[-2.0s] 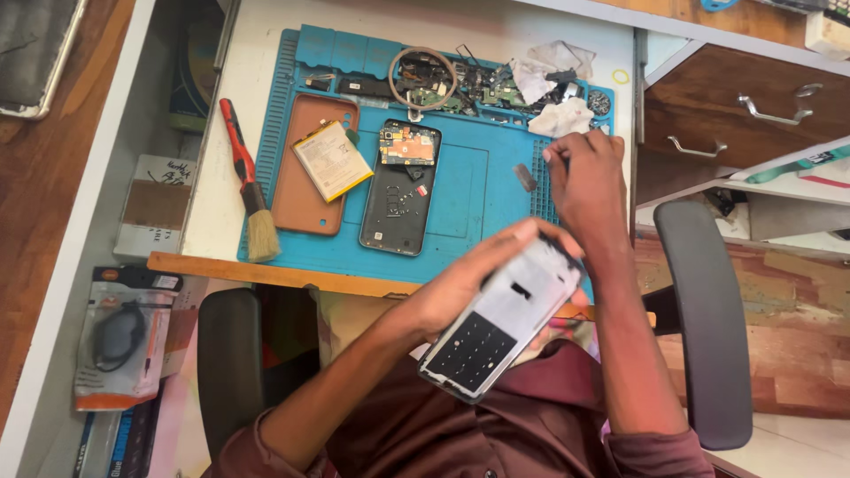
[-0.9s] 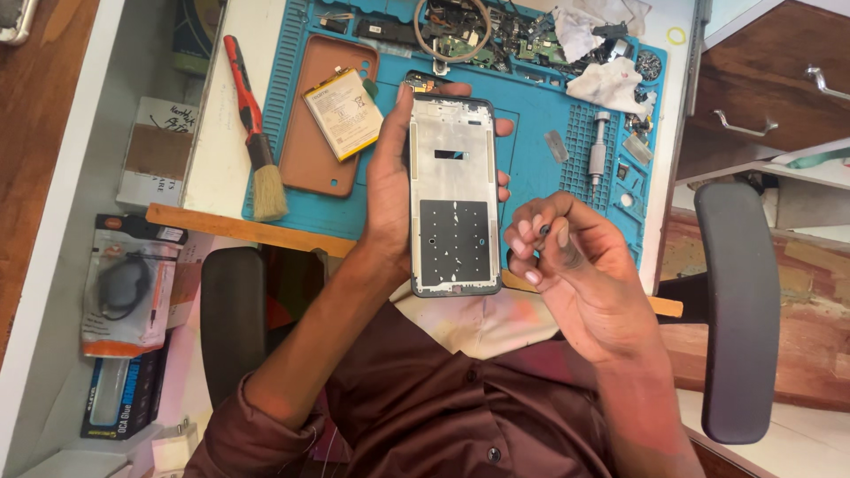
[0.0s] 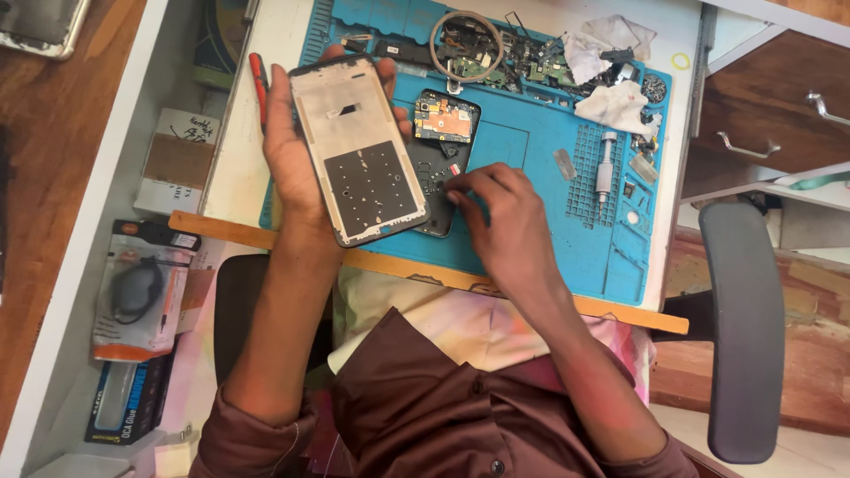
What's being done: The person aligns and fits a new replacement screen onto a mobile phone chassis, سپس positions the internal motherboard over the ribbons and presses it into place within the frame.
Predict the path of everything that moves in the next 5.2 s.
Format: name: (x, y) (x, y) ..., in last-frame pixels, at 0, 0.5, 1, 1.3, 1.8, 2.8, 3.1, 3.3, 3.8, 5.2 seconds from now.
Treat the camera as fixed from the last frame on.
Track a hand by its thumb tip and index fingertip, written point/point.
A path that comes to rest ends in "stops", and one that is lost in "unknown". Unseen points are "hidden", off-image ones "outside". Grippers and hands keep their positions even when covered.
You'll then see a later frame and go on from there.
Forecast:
silver and black phone chassis frame: (357, 150) (387, 160) (428, 183) (429, 187) (449, 200) (447, 208) (451, 210) (472, 208) (476, 223) (467, 230)
replacement screen with orange ribbon: hidden hidden outside outside outside outside outside outside outside (483, 132)
tiny dark phone component: (450, 194) (535, 84) outside stops
small blue tape sticker: hidden hidden hidden hidden hidden outside outside outside (634, 1) (514, 165)
left hand: (270, 68)/(340, 45) (311, 71)/(372, 62) (361, 79)/(444, 72) (366, 79)/(446, 80) (399, 95)/(474, 101) (403, 99)/(474, 111) (405, 99)/(476, 110) (439, 106)/(458, 64) (471, 129)/(509, 140) (472, 134)/(480, 125)
right hand: (454, 195)/(452, 184) (699, 74)/(681, 93) (592, 10)/outside outside outside outside outside (738, 11)/outside (667, 34)/(668, 25) (577, 156)/(556, 147)

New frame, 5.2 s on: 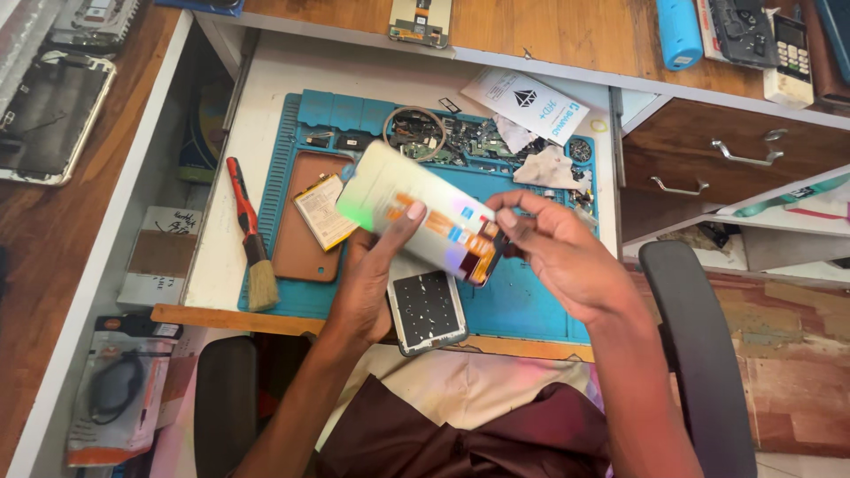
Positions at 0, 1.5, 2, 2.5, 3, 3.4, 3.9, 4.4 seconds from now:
silver and black phone chassis frame: (422, 295) (431, 341) (413, 338) hidden hidden hidden hidden hidden
replacement screen with orange ribbon: (420, 212) (404, 255) (392, 246) (394, 253) (393, 259) (400, 263) (407, 264) (404, 253)
white card with diamond logo: (526, 102) (556, 33) (550, 25) stops
small blue tape sticker: (456, 234) (414, 280) (416, 276) (422, 284) (424, 289) (429, 294) (432, 290) (435, 287)
left hand: (413, 214)/(422, 204) (408, 224)/(424, 227) (399, 221)/(410, 225) (400, 234)/(412, 236) (403, 236)/(410, 234) (409, 240)/(421, 244) (416, 242)/(430, 252) (416, 237)/(429, 246)
right hand: (506, 219)/(489, 214) (599, 84)/(603, 59) (450, 283)/(442, 244) (437, 294)/(443, 261) (442, 295)/(447, 264) (443, 299)/(449, 275) (448, 295)/(452, 278) (451, 297)/(467, 256)

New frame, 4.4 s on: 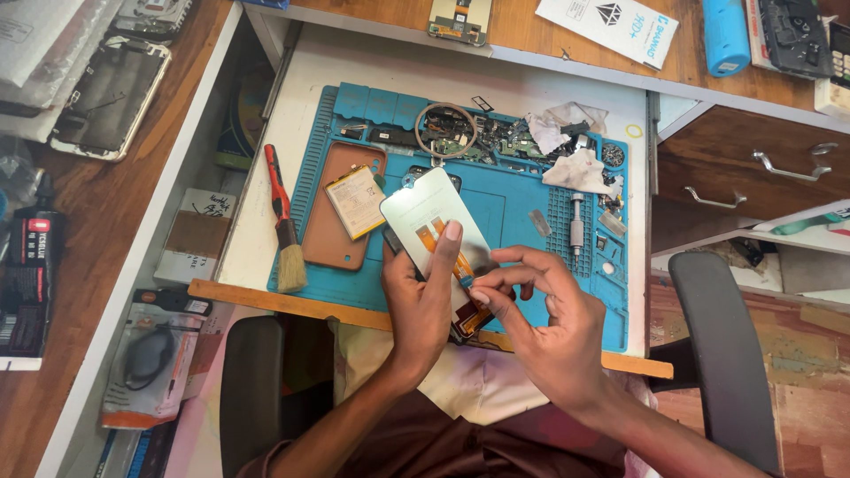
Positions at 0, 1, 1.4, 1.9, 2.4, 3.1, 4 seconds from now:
silver and black phone chassis frame: hidden (429, 235) (460, 259) (460, 252) (458, 290) (452, 302) (461, 296)
replacement screen with orange ribbon: (438, 247) (445, 263) (496, 307) (492, 292) (425, 225) (416, 216) (413, 213)
small blue tape sticker: (466, 281) hidden hidden hidden hidden hidden (533, 393)
left hand: (451, 232)/(461, 242) (477, 273)/(470, 234) (516, 285)/(505, 251) (486, 289)/(508, 245) (403, 236)/(410, 193) (390, 232)/(407, 228) (376, 222)/(394, 200)
right hand: (481, 292)/(500, 254) (475, 317)/(506, 251) (487, 326)/(513, 274) (483, 333)/(502, 296) (484, 331)/(493, 297) (469, 313)/(470, 280) (545, 411)/(572, 396)

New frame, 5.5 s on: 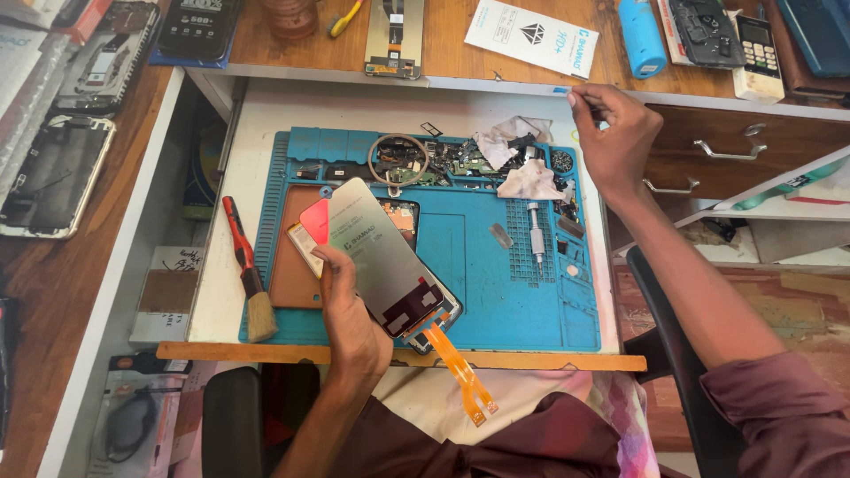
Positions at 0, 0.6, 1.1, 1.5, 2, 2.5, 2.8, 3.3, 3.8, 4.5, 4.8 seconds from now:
silver and black phone chassis frame: (436, 329) (443, 332) (441, 318) (444, 319) (407, 285) (411, 283) (387, 242) (425, 238) (445, 263) (363, 232) (339, 223)
replacement screen with orange ribbon: (375, 259) (384, 261) (369, 257) (379, 258) (466, 189) (525, 157) (521, 173) (529, 170) (521, 175) (600, 167) (574, 184)
left hand: (321, 246)/(365, 222) (333, 247)/(369, 221) (324, 243)/(362, 217) (326, 250)/(380, 223) (355, 241)/(362, 195) (319, 245)/(373, 199) (360, 277)/(301, 196) (430, 304)/(366, 210) (457, 313)/(453, 247) (327, 246)/(331, 200) (327, 247)/(286, 202)
right hand: (570, 92)/(575, 87) (547, 100)/(591, 85) (581, 98)/(597, 90) (445, 261)/(434, 253) (506, 201)/(482, 188) (580, 144)/(505, 132) (559, 158)/(499, 146) (580, 158)/(505, 151) (584, 167)/(491, 164) (591, 225)/(642, 164) (547, 261)/(620, 173)

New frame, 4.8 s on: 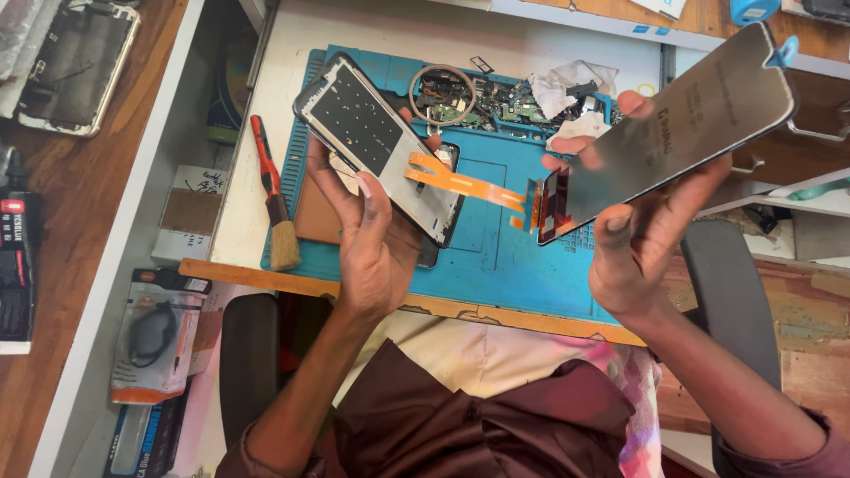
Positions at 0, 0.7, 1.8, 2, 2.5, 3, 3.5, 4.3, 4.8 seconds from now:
silver and black phone chassis frame: (380, 150) (369, 151) (382, 157) (382, 157) (390, 159) (394, 163) (388, 162) (383, 154) (386, 154)
replacement screen with orange ribbon: (661, 137) (631, 128) (652, 119) (661, 119) (693, 111) (699, 111) (700, 107) (699, 118) (685, 128)
left hand: (365, 174)/(325, 118) (390, 194)/(342, 123) (429, 225)/(349, 129) (428, 228)/(347, 128) (431, 238)/(363, 126) (422, 237)/(382, 127) (411, 234)/(385, 135) (410, 221)/(381, 133) (415, 220)/(379, 135)
right hand: (612, 222)/(718, 132) (601, 208)/(659, 106) (627, 178)/(689, 91) (639, 179)/(700, 92) (675, 190)/(749, 105) (688, 191)/(765, 102) (685, 179)/(774, 101) (642, 202)/(762, 128) (615, 222)/(734, 125)

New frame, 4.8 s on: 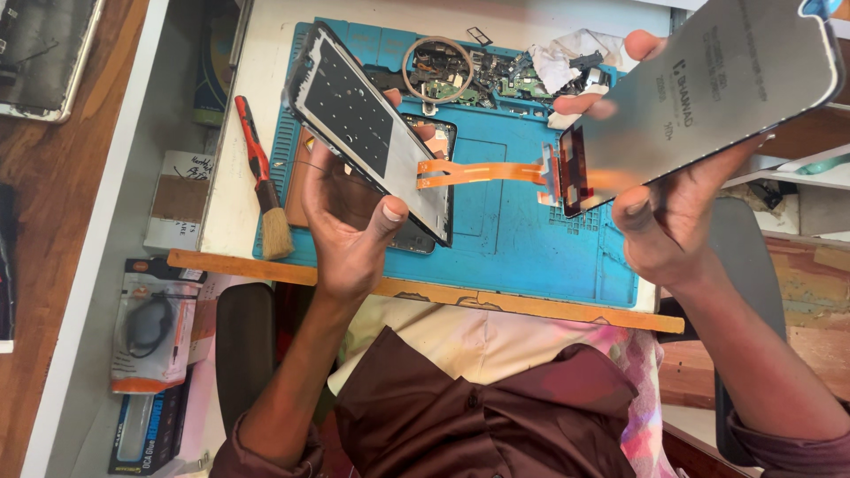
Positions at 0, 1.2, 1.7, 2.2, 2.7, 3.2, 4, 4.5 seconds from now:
silver and black phone chassis frame: (372, 135) (398, 166) (401, 165) (406, 189) (407, 175) (441, 193) (386, 134) (447, 133)
replacement screen with orange ribbon: (697, 100) (750, 59) (742, 67) (741, 68) (720, 70) (705, 74) (537, 175) (510, 202)
left hand: (405, 207)/(364, 114) (394, 177)/(423, 131) (407, 185)/(423, 128) (428, 249)/(409, 143) (436, 201)/(408, 134) (474, 226)/(453, 146) (394, 170)/(373, 168) (445, 172)/(442, 143)
right hand: (619, 204)/(753, 95) (834, 85)/(752, 53) (837, 77)/(743, 38) (837, 77)/(743, 35) (816, 84)/(725, 51) (798, 87)/(685, 59) (574, 143)/(538, 163) (540, 187)/(540, 223)

